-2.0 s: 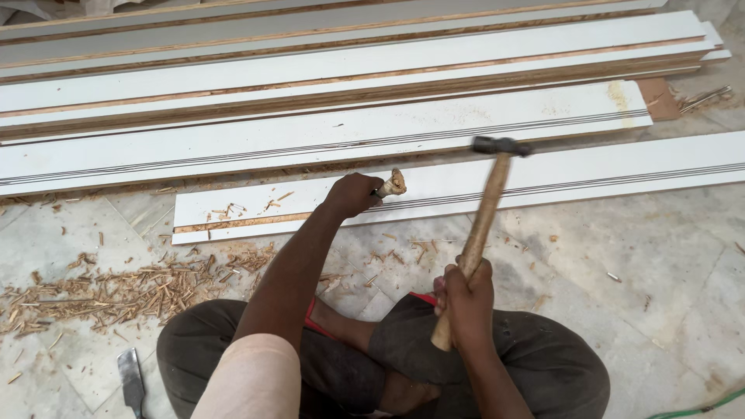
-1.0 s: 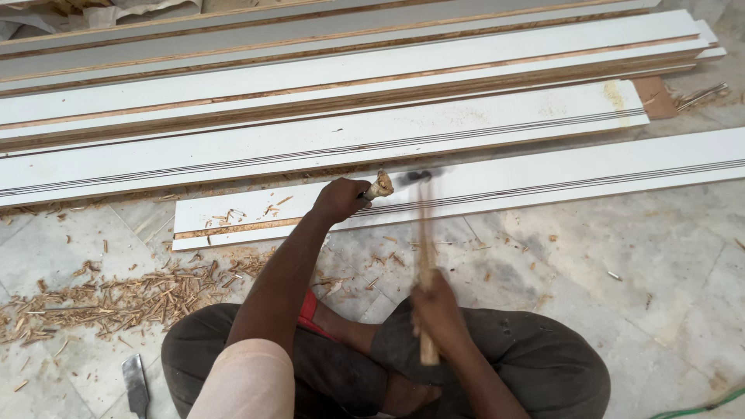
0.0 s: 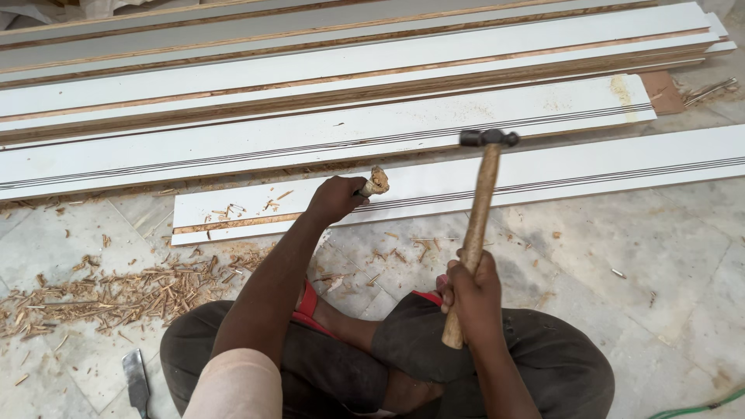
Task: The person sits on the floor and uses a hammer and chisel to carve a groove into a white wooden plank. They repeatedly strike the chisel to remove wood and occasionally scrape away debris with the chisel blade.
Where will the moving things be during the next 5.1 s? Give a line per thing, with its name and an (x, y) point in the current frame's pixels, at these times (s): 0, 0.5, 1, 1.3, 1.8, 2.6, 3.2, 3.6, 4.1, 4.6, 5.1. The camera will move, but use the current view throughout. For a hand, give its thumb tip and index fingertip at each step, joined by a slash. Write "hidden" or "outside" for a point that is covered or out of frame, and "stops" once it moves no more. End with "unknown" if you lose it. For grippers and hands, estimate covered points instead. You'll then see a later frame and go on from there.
ball-peen hammer with wooden handle: (476, 229) (493, 217) (419, 251) (457, 225) (416, 252) (412, 254) (409, 255) (440, 246) (467, 223) (423, 246) (448, 231)
chisel with frayed pale wooden handle: (364, 190) (364, 191) (365, 189) (365, 190) (365, 189) (363, 189) (317, 202) (356, 187) (357, 191) (344, 197) (351, 193)
left hand: (368, 201)/(365, 191) (369, 202)/(366, 192) (370, 200)/(365, 191) (369, 201)/(363, 193) (367, 201)/(362, 192) (363, 202)/(359, 193) (322, 209)/(319, 205) (363, 199)/(356, 190) (363, 202)/(358, 192) (346, 208)/(341, 200) (357, 204)/(351, 195)
right hand: (453, 265)/(458, 252) (464, 259)/(467, 247) (410, 283)/(422, 270) (432, 265)/(441, 258) (408, 286)/(415, 272) (400, 285)/(407, 279) (401, 283)/(406, 281) (425, 276)/(429, 273) (442, 263)/(446, 251) (414, 278)/(418, 272) (431, 268)/(435, 257)

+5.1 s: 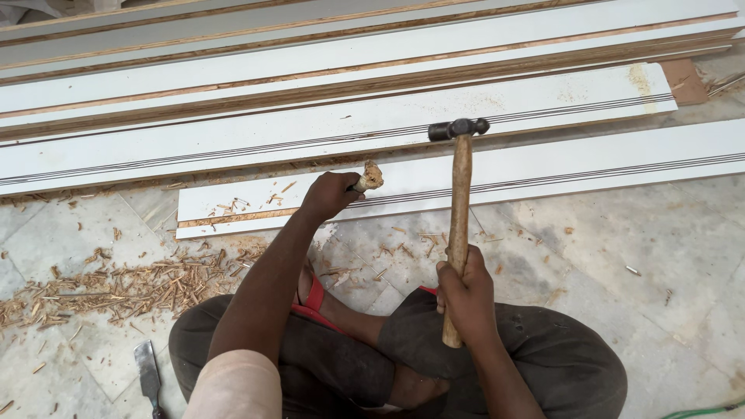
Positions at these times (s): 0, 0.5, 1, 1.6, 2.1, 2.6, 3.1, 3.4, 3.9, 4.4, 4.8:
ball-peen hammer with wooden handle: (459, 225) (421, 251) (459, 226) (427, 242) (411, 257) (443, 251) (434, 252) (433, 253) (440, 224) (443, 220) (457, 200)
chisel with frayed pale wooden handle: (359, 186) (358, 186) (359, 188) (363, 187) (345, 200) (356, 177) (365, 176) stops
left hand: (365, 197)/(358, 188) (363, 197)/(357, 188) (363, 197)/(357, 189) (365, 198)/(359, 190) (341, 204)/(340, 201) (365, 187)/(358, 176) (376, 186)/(369, 175) stops
right hand: (441, 264)/(445, 253) (413, 283)/(416, 274) (435, 264)/(442, 257) (413, 276)/(422, 270) (404, 285)/(409, 280) (427, 273)/(431, 273) (421, 277)/(427, 277) (420, 279)/(426, 278) (426, 268)/(434, 253) (442, 261)/(452, 244) (440, 266)/(449, 239)

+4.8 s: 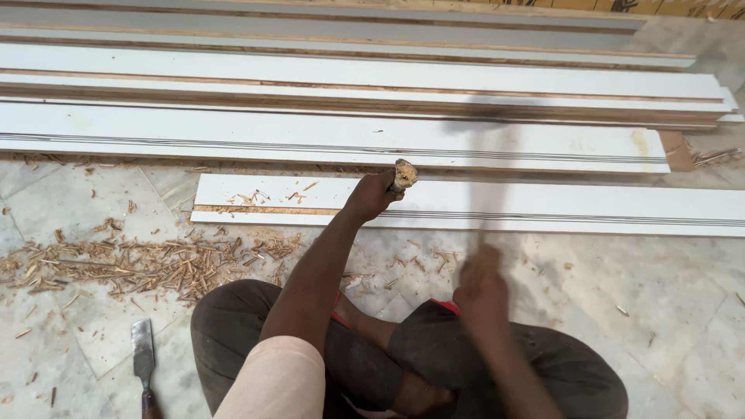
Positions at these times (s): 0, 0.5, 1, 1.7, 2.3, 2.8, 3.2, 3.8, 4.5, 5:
ball-peen hammer with wooden handle: (487, 215) (516, 208) (472, 242) (486, 245) (463, 243) (475, 230) (502, 221) (462, 255) (465, 262) (437, 273)
chisel with frayed pale wooden handle: (396, 186) (391, 187) (402, 193) (378, 183) (387, 187) (393, 189) (395, 193) (404, 200) (409, 203) (390, 212)
left hand: (402, 195)/(398, 187) (397, 199)/(393, 190) (404, 203)/(401, 195) (389, 192)/(384, 188) (395, 195)/(391, 189) (400, 200)/(395, 192) (400, 202)/(395, 195) (403, 209)/(401, 200) (403, 212)/(403, 206) (383, 218)/(386, 214)
right hand: (463, 272)/(476, 248) (473, 251)/(486, 239) (451, 280)/(460, 273) (467, 276)/(471, 268) (450, 277)/(455, 268) (462, 280)/(468, 261) (469, 276)/(486, 264) (447, 286)/(453, 281) (444, 288)/(454, 284) (423, 297)/(429, 297)

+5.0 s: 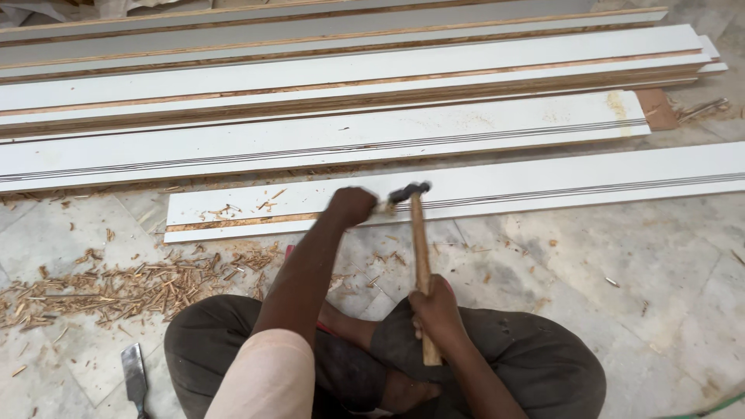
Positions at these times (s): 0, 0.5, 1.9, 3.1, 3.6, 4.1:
ball-peen hammer with wooden handle: (423, 265) (487, 235) (481, 223) (481, 217) (440, 244) (406, 267)
chisel with frayed pale wooden handle: (376, 207) (369, 187) (378, 193) (369, 189) (371, 189) (333, 206)
left hand: (369, 214)/(372, 210) (371, 197)/(369, 186) (377, 202)/(374, 194) (370, 199)/(366, 191) (370, 200)/(368, 191) (327, 208)/(330, 206)
right hand: (410, 291)/(416, 290) (461, 264)/(466, 256) (449, 263)/(454, 256) (453, 258)/(458, 247) (425, 270)/(429, 266) (398, 292)/(404, 292)

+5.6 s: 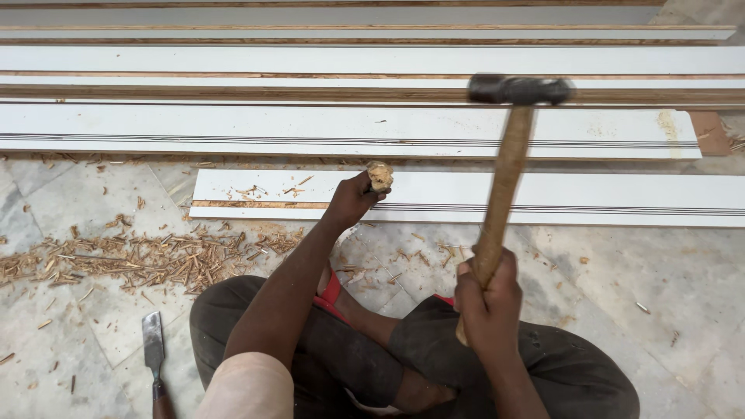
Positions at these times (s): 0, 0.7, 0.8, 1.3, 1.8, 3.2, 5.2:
ball-peen hammer with wooden handle: (499, 200) (453, 260) (478, 241) (499, 240) (449, 264) (505, 233) hidden
chisel with frayed pale wooden handle: (375, 186) (394, 192) (399, 190) (409, 194) (408, 193) (401, 187) (258, 201)
left hand: (381, 194)/(383, 182) (396, 200)/(391, 190) (399, 201)/(394, 191) (404, 204)/(401, 196) (397, 203)/(398, 198) (401, 198)/(399, 188) (256, 210)/(252, 196)
right hand: (463, 269)/(473, 256) (442, 290)/(450, 284) (456, 282)/(463, 275) (459, 281)/(466, 275) (440, 285)/(445, 287) (471, 270)/(476, 263) unknown

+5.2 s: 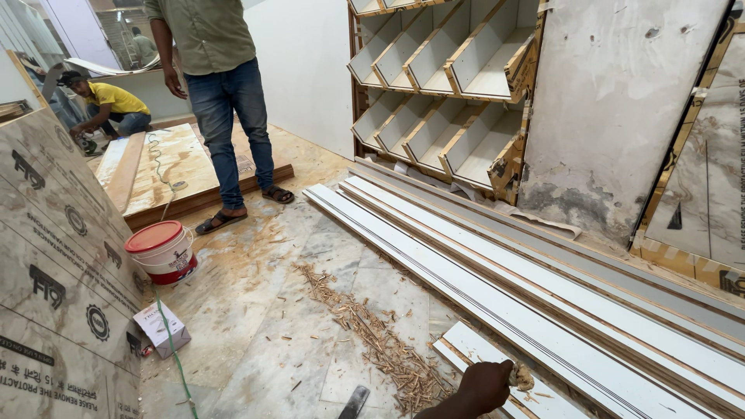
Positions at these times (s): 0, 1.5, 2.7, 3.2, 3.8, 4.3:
chisel with frayed pale wooden handle: (512, 379) outside outside outside outside outside
left hand: (506, 386)/(508, 372) outside/(536, 402) outside outside outside outside

